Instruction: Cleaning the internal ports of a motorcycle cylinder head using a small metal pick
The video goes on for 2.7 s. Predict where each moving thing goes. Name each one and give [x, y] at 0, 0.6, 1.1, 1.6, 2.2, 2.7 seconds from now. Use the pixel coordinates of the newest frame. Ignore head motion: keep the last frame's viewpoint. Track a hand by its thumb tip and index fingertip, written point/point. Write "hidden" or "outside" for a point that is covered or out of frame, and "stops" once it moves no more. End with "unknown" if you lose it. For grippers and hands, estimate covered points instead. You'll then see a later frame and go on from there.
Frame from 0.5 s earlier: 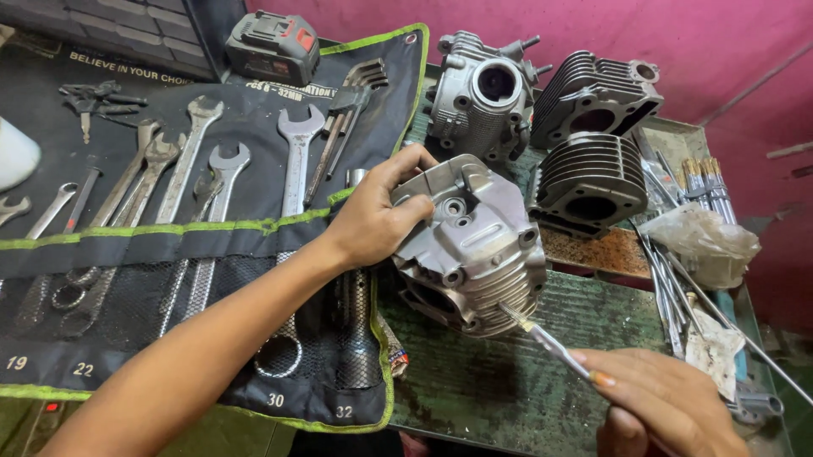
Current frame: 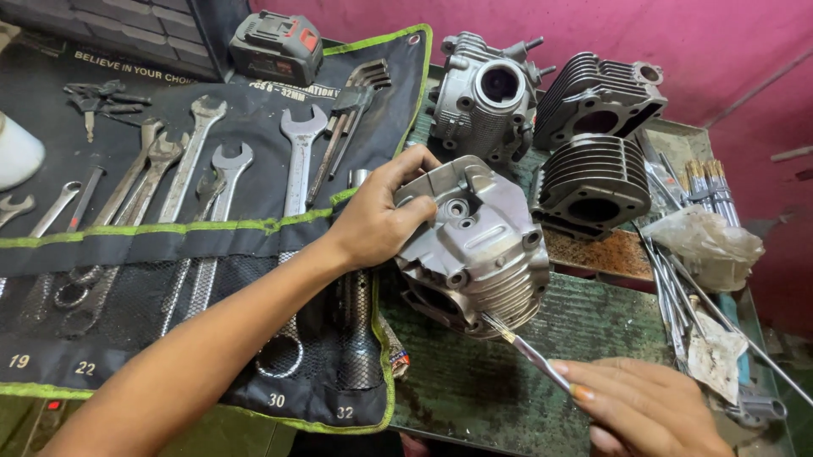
small silver-handled brush: [541, 363] [560, 354] [564, 353] [558, 358] [540, 369] [544, 372]
right hand: [594, 438]/[583, 390] [626, 414]/[597, 376] [634, 405]/[608, 374] [628, 421]/[599, 379] [592, 443]/[582, 393] [603, 448]/[585, 398]

